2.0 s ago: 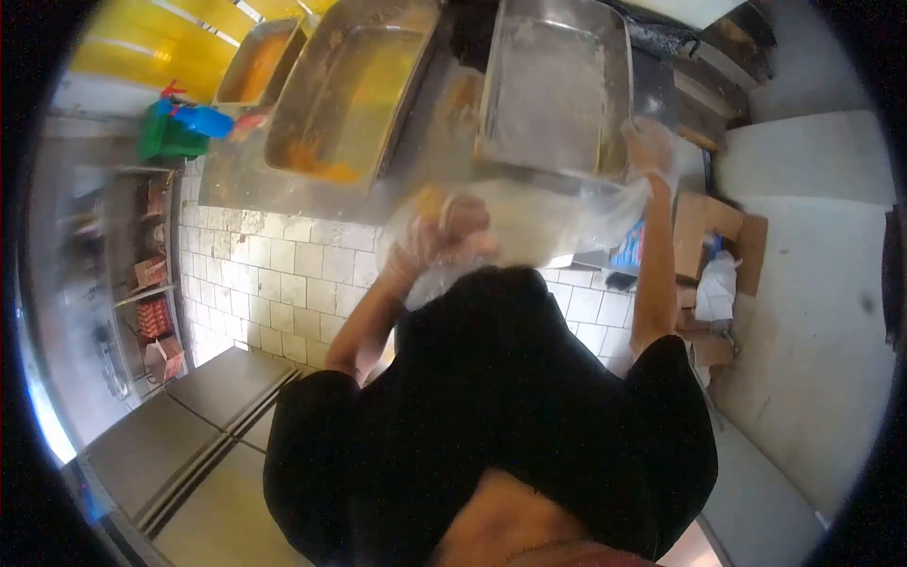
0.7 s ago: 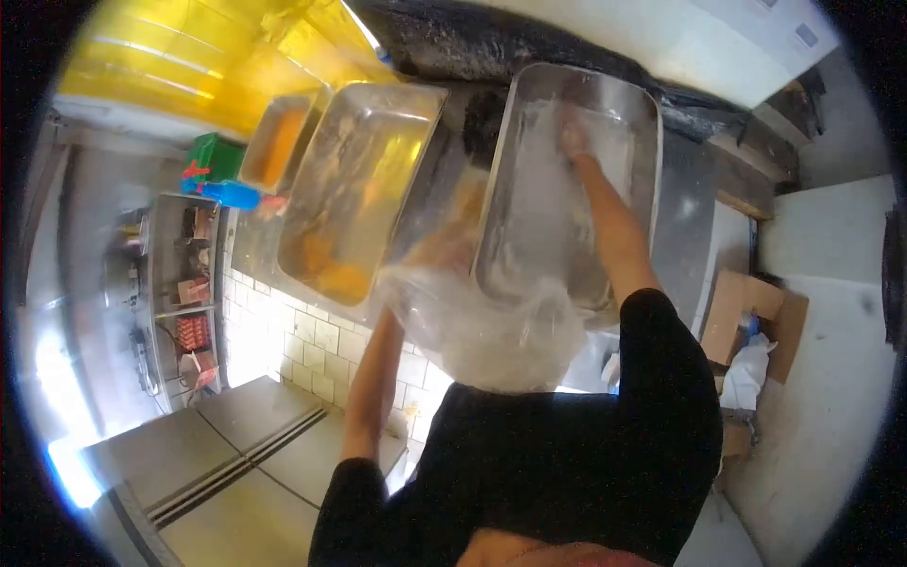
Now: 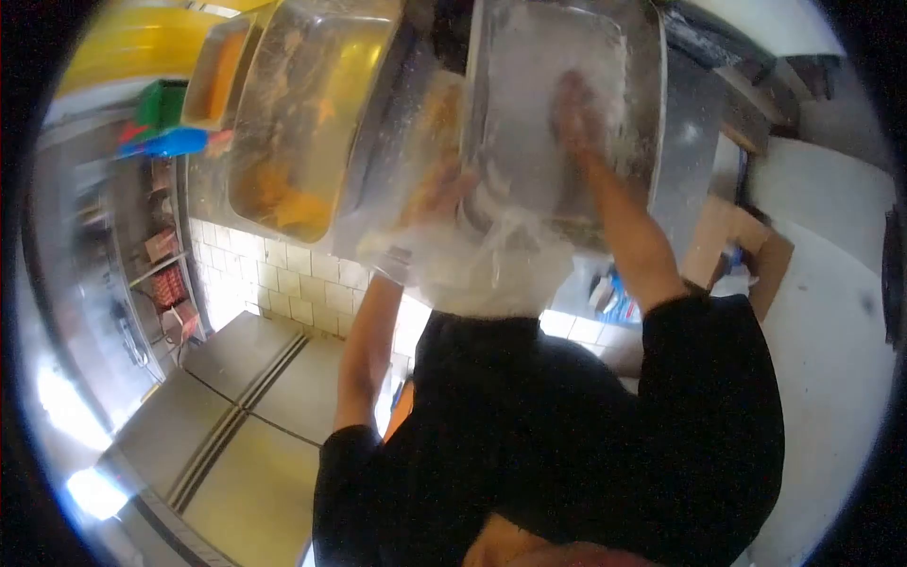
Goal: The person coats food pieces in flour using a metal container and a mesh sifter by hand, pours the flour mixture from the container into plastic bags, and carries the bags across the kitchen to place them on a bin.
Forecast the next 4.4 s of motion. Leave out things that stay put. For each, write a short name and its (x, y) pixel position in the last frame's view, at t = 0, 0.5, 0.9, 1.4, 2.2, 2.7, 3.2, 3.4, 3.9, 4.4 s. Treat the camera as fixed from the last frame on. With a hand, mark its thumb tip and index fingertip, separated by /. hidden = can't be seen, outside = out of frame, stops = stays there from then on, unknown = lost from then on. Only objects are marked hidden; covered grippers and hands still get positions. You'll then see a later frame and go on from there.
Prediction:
clear plastic bag of white flour: (482, 269) (491, 274) (495, 278) (492, 283) (472, 284) (435, 331) (376, 382) (349, 404) (376, 343) (365, 358)
left hand: (466, 181)/(456, 166) (470, 171)/(466, 166) (471, 175)/(468, 167) (472, 167)/(464, 161) (373, 192)/(398, 180) (354, 320)/(377, 313) (286, 374)/(294, 358) (295, 372)/(299, 355) (279, 353)/(286, 307) (296, 408)/(289, 372)
right hand: (528, 124)/(528, 102) (513, 204)/(508, 199) (553, 227)/(556, 220) (507, 188)/(493, 168) (503, 220)/(495, 212) (458, 284)/(457, 271) (471, 372)/(498, 353) (498, 392)/(519, 364) (449, 327)/(435, 316) (410, 288)/(395, 252)

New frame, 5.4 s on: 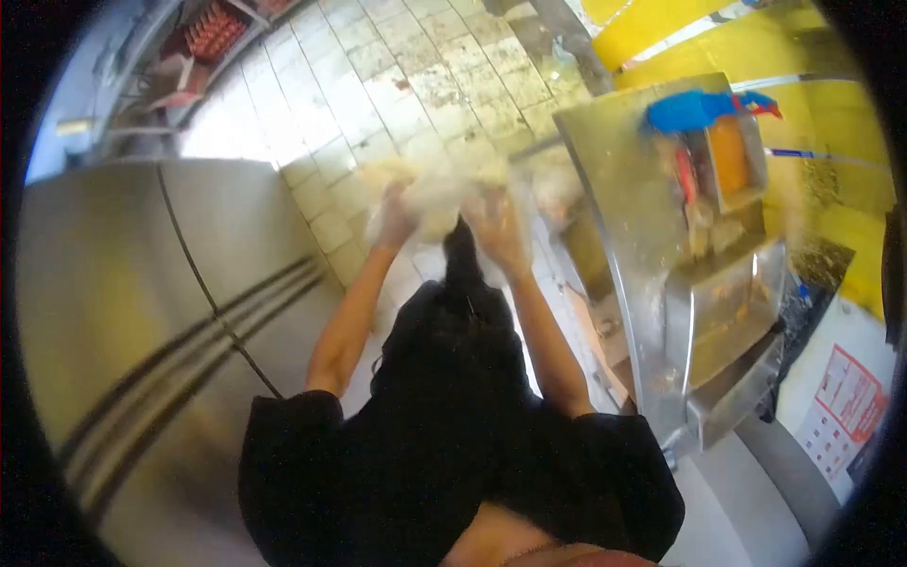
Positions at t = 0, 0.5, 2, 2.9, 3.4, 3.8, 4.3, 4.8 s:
clear plastic bag of white flour: (442, 201) (438, 52) (446, 17) outside outside outside outside outside
clear plastic bag of orange flour mixture: hidden (606, 67) (617, 125) outside outside outside outside outside
left hand: (419, 210)/(416, 188) (422, 40)/(436, 45) (427, 5)/(426, 16) outside outside outside outside outside
right hand: (472, 203)/(482, 178) (483, 125)/(491, 99) (616, 134)/(621, 146) outside outside outside outside outside

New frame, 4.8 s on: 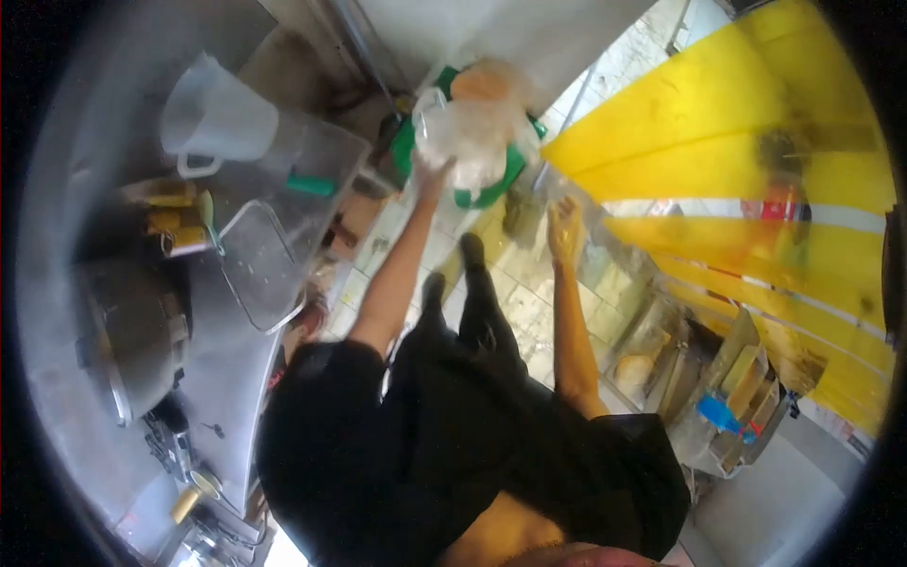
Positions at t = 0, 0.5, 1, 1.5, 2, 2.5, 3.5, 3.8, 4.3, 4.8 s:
clear plastic bag of white flour: (468, 145) (465, 143) (466, 148) (467, 146) (461, 140) (451, 137) (467, 143) (459, 144) stops
left hand: (458, 161)/(415, 152) (469, 169)/(427, 139) (481, 132)/(475, 112) (487, 139)/(467, 115) (458, 121)/(459, 113) (442, 102)/(442, 99) (454, 112)/(434, 107) (441, 140)/(415, 143) (385, 344)/(383, 333) (344, 493)/(343, 482)
right hand: (553, 208)/(571, 198) (543, 354)/(545, 351) (539, 336)/(538, 336) (500, 243)/(505, 240) (484, 237)/(480, 237) (514, 238)/(510, 240) (505, 209)/(500, 206) (529, 218)/(525, 217) (418, 251)/(416, 236) (325, 465)/(321, 453)

